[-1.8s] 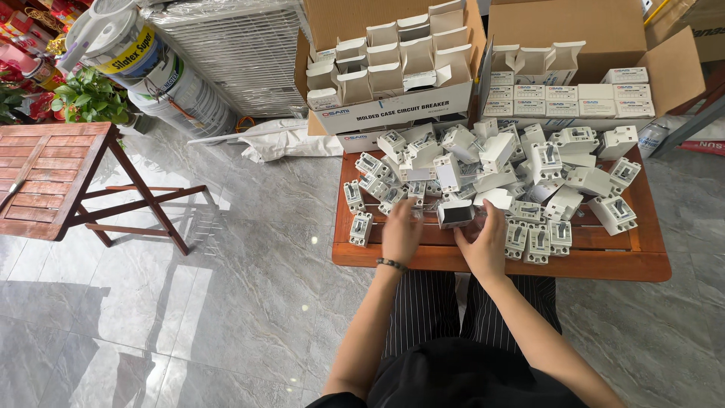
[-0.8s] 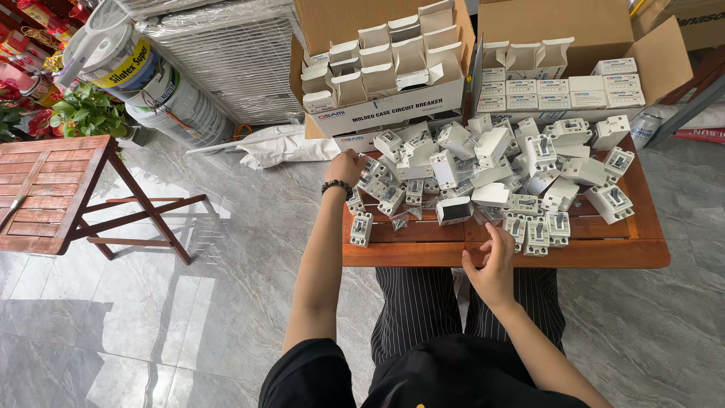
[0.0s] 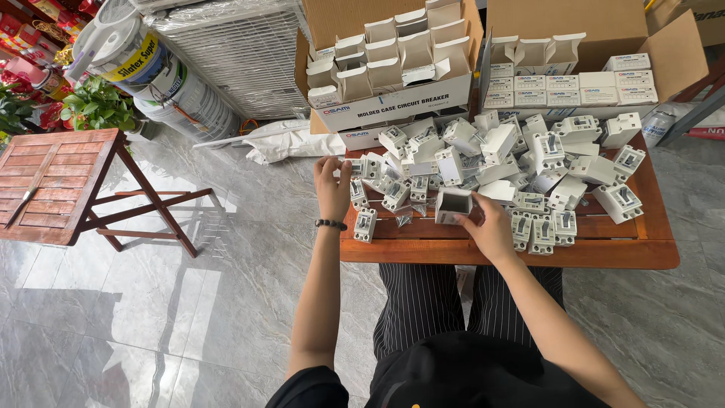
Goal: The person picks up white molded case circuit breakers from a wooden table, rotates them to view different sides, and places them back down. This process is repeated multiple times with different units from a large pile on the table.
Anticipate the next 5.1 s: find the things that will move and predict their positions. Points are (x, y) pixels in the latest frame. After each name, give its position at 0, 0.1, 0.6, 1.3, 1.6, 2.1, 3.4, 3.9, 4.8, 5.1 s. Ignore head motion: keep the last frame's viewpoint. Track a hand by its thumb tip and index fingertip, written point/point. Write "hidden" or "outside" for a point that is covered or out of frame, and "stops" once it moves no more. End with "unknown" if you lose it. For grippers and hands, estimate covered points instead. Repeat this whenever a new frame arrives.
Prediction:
small white breaker box: (453, 205) (452, 208) (434, 223) stops
white circuit breaker: (352, 169) (352, 176) (379, 206) (438, 218) (461, 221) (475, 232) (471, 257) (465, 253) (478, 242) (472, 242)
left hand: (347, 161)/(344, 172) (346, 168)/(344, 180) (371, 198)/(369, 211) (421, 215)/(419, 228) (455, 240)/(440, 212) (483, 257)/(457, 221) (460, 234)/(476, 222) (448, 235)/(464, 218) (500, 252)/(480, 215) (474, 240)/(481, 223)
right hand: (455, 216)/(469, 195) (454, 210)/(469, 200) (450, 232)/(470, 238) (461, 228)/(460, 204) (485, 222)/(483, 200) (492, 218)/(487, 198) (482, 259)/(472, 238) (463, 280)/(470, 234) (496, 243)/(481, 222) (480, 254)/(475, 233)

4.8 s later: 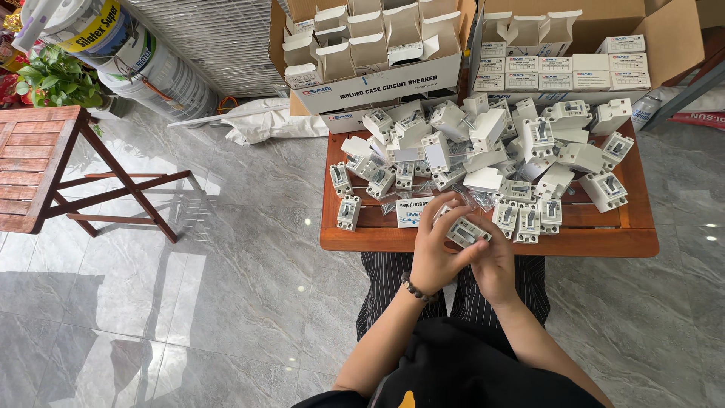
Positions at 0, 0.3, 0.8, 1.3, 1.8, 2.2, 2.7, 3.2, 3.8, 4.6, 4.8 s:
left hand: (486, 241)/(468, 204) (461, 229)/(468, 211) (442, 211)/(463, 221) (457, 230)/(448, 233) (351, 227)/(417, 218) (449, 251)/(453, 235) (444, 251)/(443, 215) (443, 253)/(443, 222) (438, 247)/(437, 217) (447, 248)/(441, 211) (446, 247)/(438, 211)
right hand: (483, 231)/(468, 210) (466, 242)/(461, 220) (461, 243)/(465, 221) (461, 242)/(462, 221) (466, 255)/(466, 227) (469, 250)/(467, 227) (471, 259)/(488, 218) (487, 241)/(492, 214) (482, 246)/(485, 214) (488, 242)/(484, 234) (486, 241)/(480, 234)

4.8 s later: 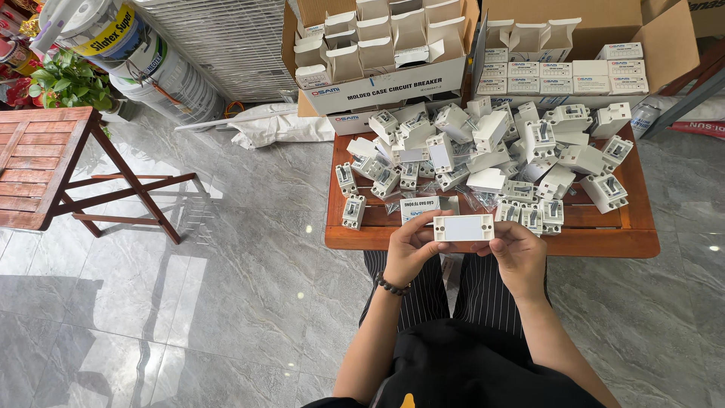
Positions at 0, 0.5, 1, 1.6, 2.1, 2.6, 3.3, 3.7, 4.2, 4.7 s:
small white breaker box: (421, 207) (421, 207) (421, 207) (421, 207) (421, 207) (421, 207) (421, 207) (433, 221) (455, 231) (457, 224)
white circuit breaker: (463, 228) (461, 225) (457, 223) (457, 228) (457, 227) (449, 225) (407, 205) (404, 204) (449, 212) (435, 212)
left hand: (449, 245)/(442, 211) (450, 242)/(436, 203) (456, 239)/(444, 204) (451, 241)/(426, 195) (454, 242)/(421, 195) (448, 240)/(434, 205) (399, 218)/(390, 201) (385, 211)/(389, 197) (424, 207)/(432, 197) (434, 217)/(427, 197)
right hand: (489, 240)/(483, 233) (492, 226)/(466, 242) (481, 233)/(455, 243) (478, 242)/(479, 221) (489, 230)/(469, 224) (479, 222)/(460, 215) (449, 205)/(436, 200) (449, 203)/(436, 196) (462, 212)/(460, 215) (466, 210)/(463, 209)

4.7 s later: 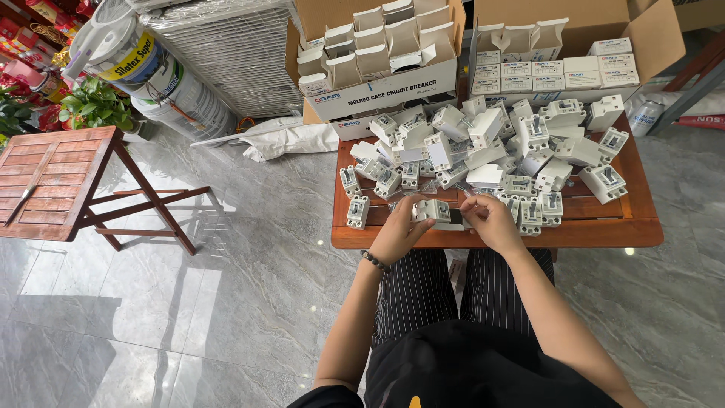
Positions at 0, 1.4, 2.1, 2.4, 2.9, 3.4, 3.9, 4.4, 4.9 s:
small clear bag of screws: (393, 205) (393, 205) (393, 205) (395, 204) (437, 219) (454, 218) stops
left hand: (432, 218)/(425, 199) (435, 225)/(441, 211) (390, 218)/(403, 203) (396, 220)/(403, 207) (429, 238)/(431, 208) (441, 236)/(437, 225) (461, 229)/(457, 218) (449, 222)/(446, 220) (439, 218)/(439, 223)
right hand: (464, 211)/(462, 210) (459, 212)/(455, 209) (468, 205)/(476, 191) (479, 209)/(487, 194) (453, 219)/(445, 220) (479, 210)/(477, 204) (464, 219)/(472, 197) (451, 229)/(456, 216) (467, 214)/(473, 203)

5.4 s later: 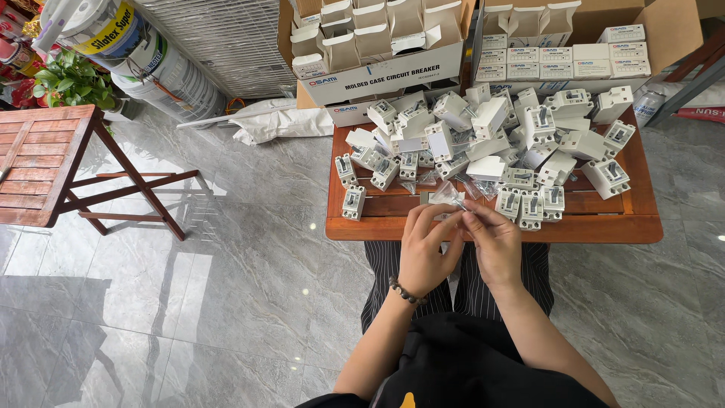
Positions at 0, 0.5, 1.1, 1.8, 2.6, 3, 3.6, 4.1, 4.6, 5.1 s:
small white breaker box: (443, 203) (443, 203) (443, 203) (443, 203) (443, 203) (442, 204) (458, 208) (449, 204) stops
small clear bag of screws: (450, 199) (453, 225) (450, 222) (450, 225) (438, 195) (429, 186) (459, 197) (452, 198) (452, 197) hidden
left hand: (457, 228)/(464, 214) (452, 223)/(448, 213) (445, 219)/(453, 212) (442, 218)/(440, 217) (426, 197)/(425, 193) (425, 188)/(426, 184) (452, 198)/(455, 196) (442, 213)/(453, 206) (408, 199)/(415, 179) (423, 194)/(429, 177)
right hand: (467, 215)/(465, 201) (462, 220)/(468, 206) (460, 216)/(457, 212) (460, 229)/(451, 217) (459, 207)/(463, 196) (454, 214)/(452, 214) (458, 218)/(454, 219) (459, 219)/(453, 220) (457, 218)/(453, 214) (442, 215)/(452, 197)

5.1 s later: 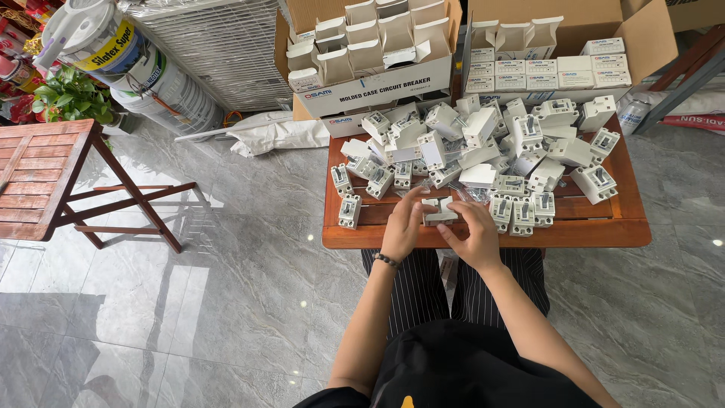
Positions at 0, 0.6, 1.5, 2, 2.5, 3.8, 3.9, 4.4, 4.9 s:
small white breaker box: (439, 212) (440, 213) (438, 223) (440, 223) (441, 220) (584, 37) (582, 38) (581, 31) (572, 38)
left hand: (417, 203)/(423, 187) (428, 204)/(428, 201) (430, 221)/(429, 222) (430, 216)/(429, 216) (428, 211)/(434, 208) (418, 216)/(420, 214) stops
right hand: (436, 223)/(446, 206) (443, 200)/(450, 201) (446, 222)/(450, 216) (439, 213)/(441, 210) (428, 219)/(437, 205) (581, 52)/(596, 21) (579, 51)/(594, 22) (585, 40)/(593, 25) (569, 50)/(573, 31)

